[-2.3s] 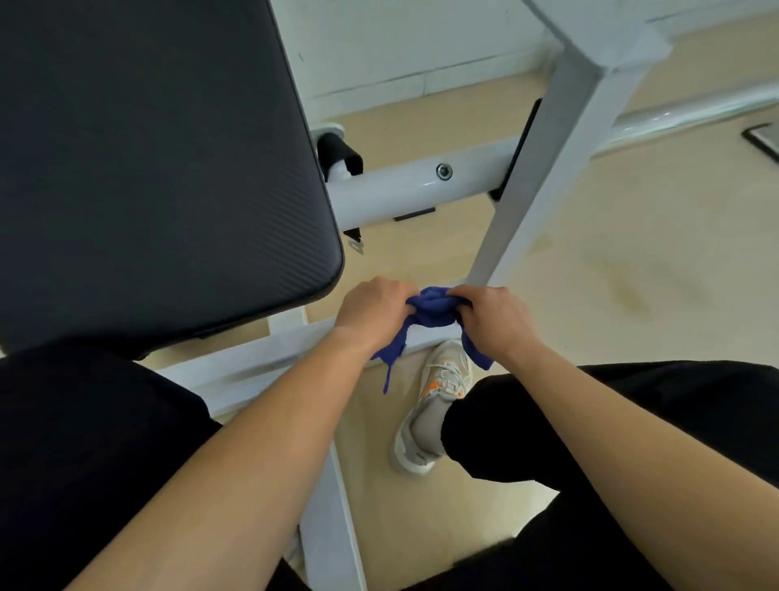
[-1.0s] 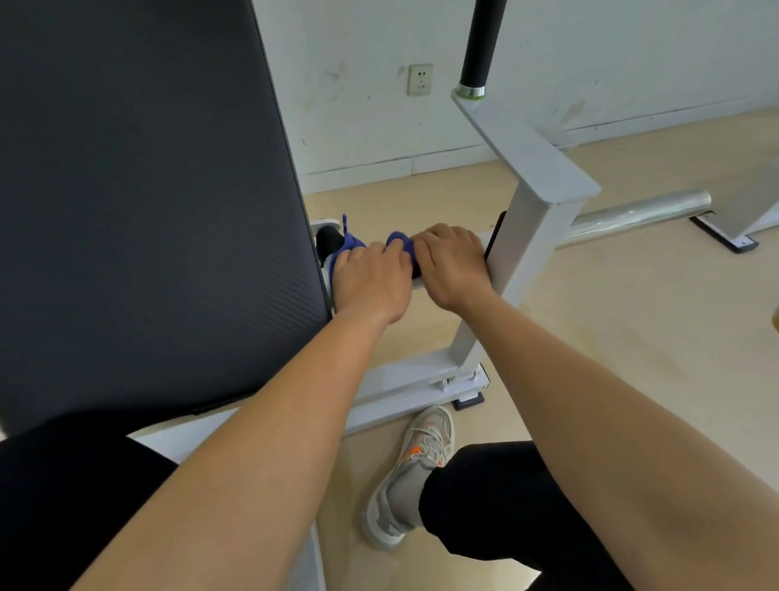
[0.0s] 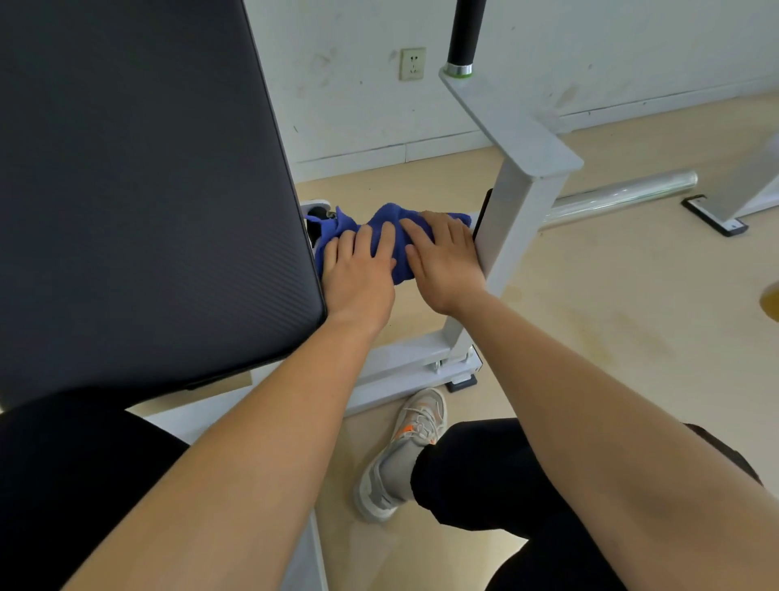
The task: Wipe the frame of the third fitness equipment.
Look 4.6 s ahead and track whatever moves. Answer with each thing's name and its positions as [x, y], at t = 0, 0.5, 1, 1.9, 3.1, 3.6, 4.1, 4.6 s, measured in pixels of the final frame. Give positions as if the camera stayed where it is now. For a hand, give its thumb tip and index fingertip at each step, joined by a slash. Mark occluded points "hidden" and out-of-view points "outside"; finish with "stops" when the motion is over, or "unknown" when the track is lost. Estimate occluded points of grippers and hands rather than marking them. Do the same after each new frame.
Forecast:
blue cleaning cloth: [392, 238] [396, 237] [396, 238] [398, 244] [398, 259] [368, 259] [386, 255] [403, 259]
left hand: [385, 256]/[381, 222] [381, 272]/[381, 233] [383, 264]/[391, 239] [393, 247]/[388, 234] [403, 218]/[397, 241] [365, 235]/[359, 243] [389, 227]/[375, 240] [385, 251]/[372, 231]
right hand: [414, 246]/[411, 225] [416, 264]/[422, 229] [411, 263]/[421, 232] [414, 243]/[411, 223] [413, 241]/[418, 223] [371, 250]/[384, 227] [392, 250]/[403, 225] [403, 224]/[389, 224]

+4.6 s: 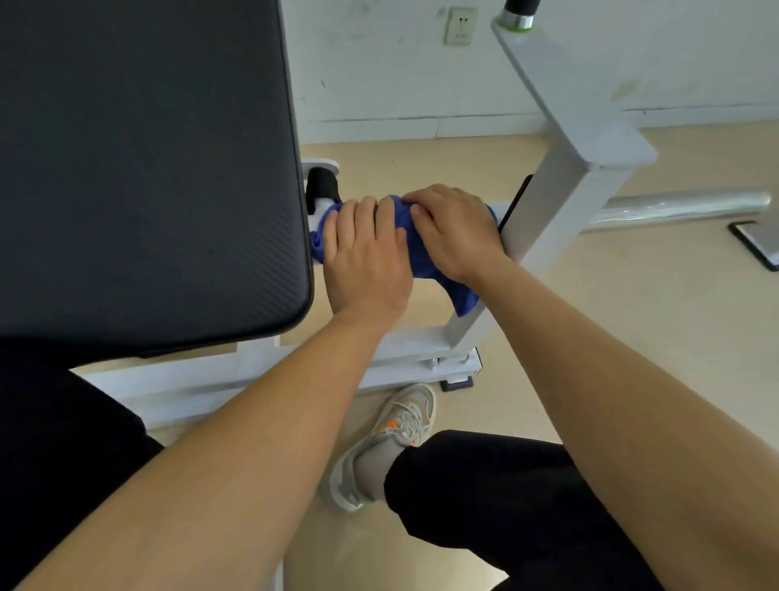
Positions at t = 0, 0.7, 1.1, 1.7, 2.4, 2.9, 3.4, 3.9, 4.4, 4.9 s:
blue cleaning cloth: [414, 244] [411, 239] [412, 245] [631, 178] [606, 156] [544, 103] [567, 119] [563, 135] [542, 98] [606, 153]
left hand: [395, 231]/[383, 205] [392, 211]/[396, 222] [386, 211]/[404, 206] [558, 82]/[544, 109] [586, 106]/[550, 121] [534, 35]/[527, 52] [551, 59]/[558, 71] [550, 64]/[526, 88] [527, 42]/[542, 60] [593, 125]/[560, 135]
right hand: [420, 202]/[404, 200] [428, 222]/[424, 211] [438, 238]/[428, 208] [682, 47]/[685, 102] [626, 115]/[627, 147] [555, 41]/[544, 73] [569, 80]/[564, 97] [576, 77]/[565, 108] [545, 53]/[540, 70] [630, 123]/[613, 164]

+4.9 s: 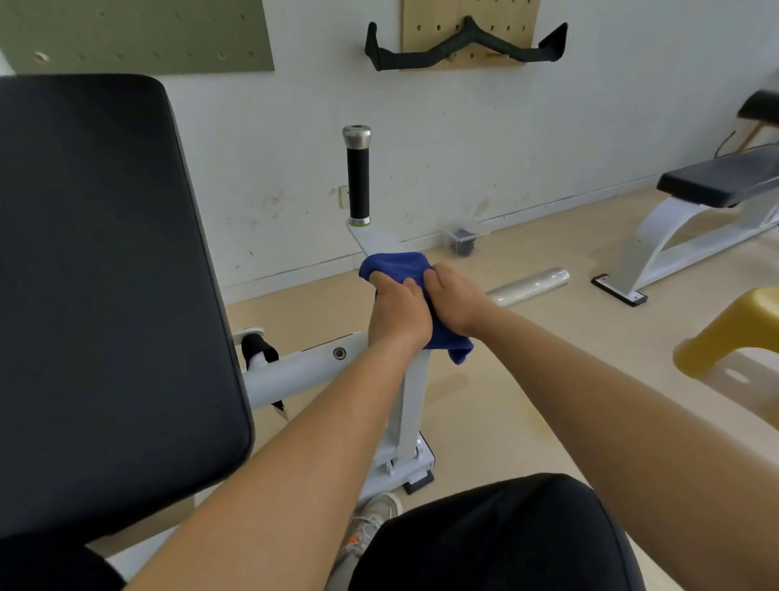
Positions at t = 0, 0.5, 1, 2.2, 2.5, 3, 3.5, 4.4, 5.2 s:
blue cleaning cloth: [421, 290] [411, 292] [421, 316] [416, 326] [412, 340] [414, 335] [418, 334] [411, 370] [416, 376]
left hand: [404, 280]/[395, 285] [410, 295]/[386, 281] [409, 329]/[384, 292] [412, 324]/[394, 301] [407, 337]/[397, 315] [408, 335]/[394, 312] [409, 322]/[396, 302] [414, 362]/[406, 368] [403, 368]/[400, 371]
right hand: [427, 273]/[429, 294] [436, 291]/[423, 304] [446, 329]/[438, 348] [433, 321]/[416, 324] [431, 337]/[415, 345] [430, 336]/[418, 336] [433, 332]/[422, 351] [427, 353]/[422, 382] [427, 356]/[416, 373]

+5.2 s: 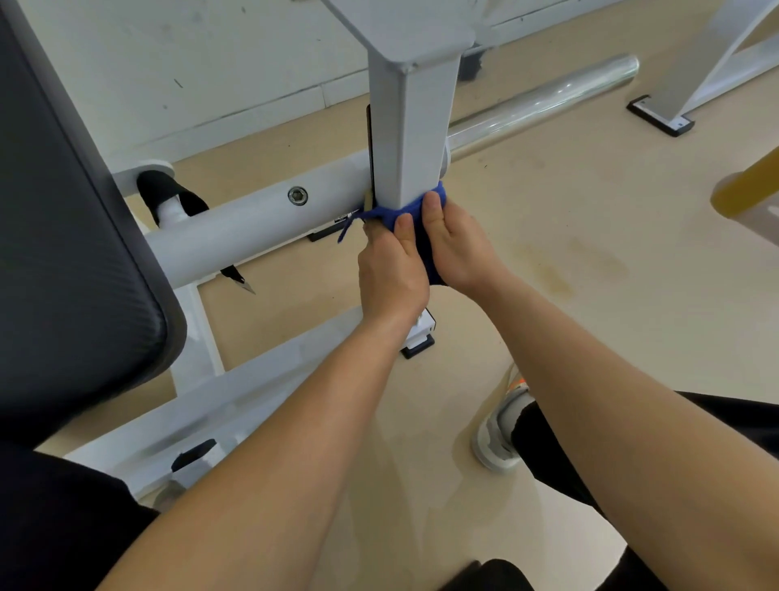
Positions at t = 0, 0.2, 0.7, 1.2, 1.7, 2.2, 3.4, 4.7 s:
blue cleaning cloth: [414, 225] [413, 234] [411, 262] [405, 270] [404, 278] [397, 301] [389, 300] [391, 312]
left hand: [395, 215]/[390, 222] [396, 228]/[388, 227] [399, 249]/[388, 243] [402, 264]/[384, 248] [399, 268]/[387, 255] [399, 296]/[381, 289] [372, 286]/[383, 288] [373, 321]/[369, 315]
right hand: [429, 193]/[414, 222] [428, 210]/[412, 242] [425, 240]/[404, 254] [422, 257]/[411, 284] [419, 264]/[409, 283] [412, 294]/[407, 293] [387, 309]/[400, 298] [409, 304]/[419, 292]

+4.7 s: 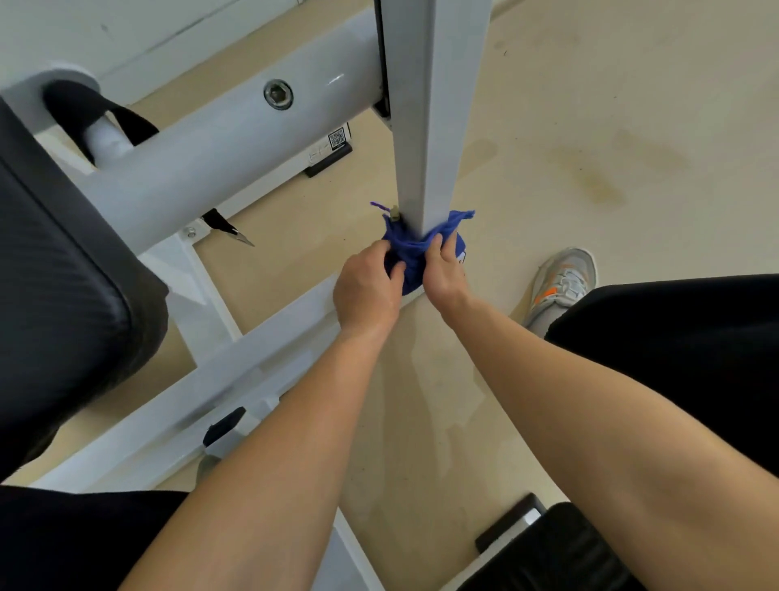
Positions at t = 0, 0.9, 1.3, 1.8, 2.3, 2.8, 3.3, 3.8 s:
blue cleaning cloth: [416, 249] [420, 322] [403, 350] [362, 305] [363, 321] [403, 334] [374, 275] [387, 271]
left hand: [397, 261]/[392, 255] [415, 349]/[384, 286] [376, 323]/[385, 316] [314, 291]/[329, 296] [333, 327]/[343, 326] [328, 306]/[342, 300] [344, 248]/[338, 237] [372, 261]/[378, 231]
right hand: [437, 236]/[446, 220] [419, 315]/[433, 328] [425, 303]/[440, 274] [380, 283]/[392, 284] [388, 308]/[398, 308] [429, 317]/[423, 312] [409, 273]/[433, 281] [416, 253]/[414, 270]

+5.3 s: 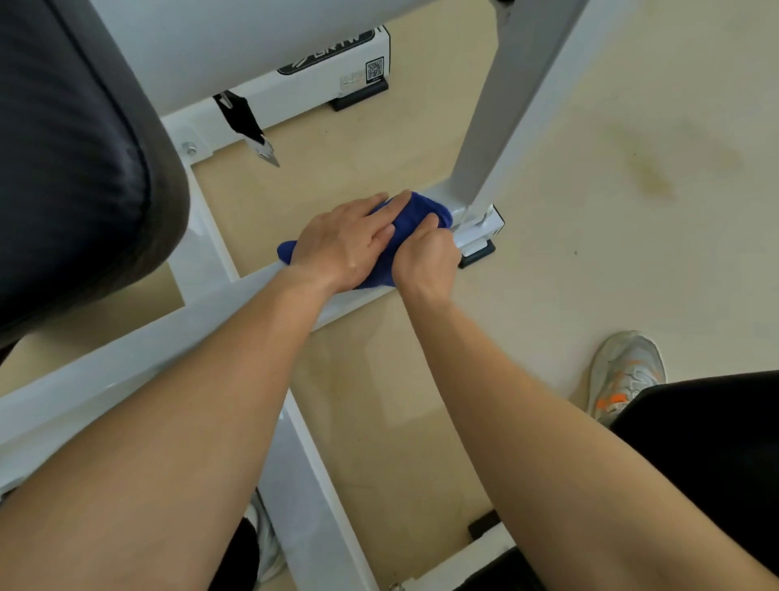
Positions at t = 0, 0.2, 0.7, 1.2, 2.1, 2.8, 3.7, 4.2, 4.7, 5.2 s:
blue cleaning cloth: [389, 236] [389, 231] [364, 244] [297, 280] [262, 295] [218, 323] [144, 361] [111, 366] [101, 380] outside
left hand: [385, 219]/[400, 188] [388, 217]/[400, 185] [353, 227]/[367, 196] [270, 267]/[279, 238] [235, 287]/[245, 254] [182, 327]/[177, 310] [159, 387]/[178, 384] [71, 368]/[136, 380] [38, 401]/[76, 425] outside
right hand: [438, 219]/[421, 235] [416, 214]/[438, 228] [381, 227]/[431, 241] [302, 269]/[360, 276] [275, 278]/[338, 289] [249, 318]/[264, 321] [154, 345]/[138, 307] [113, 369]/[88, 337] [142, 359]/[118, 324] outside

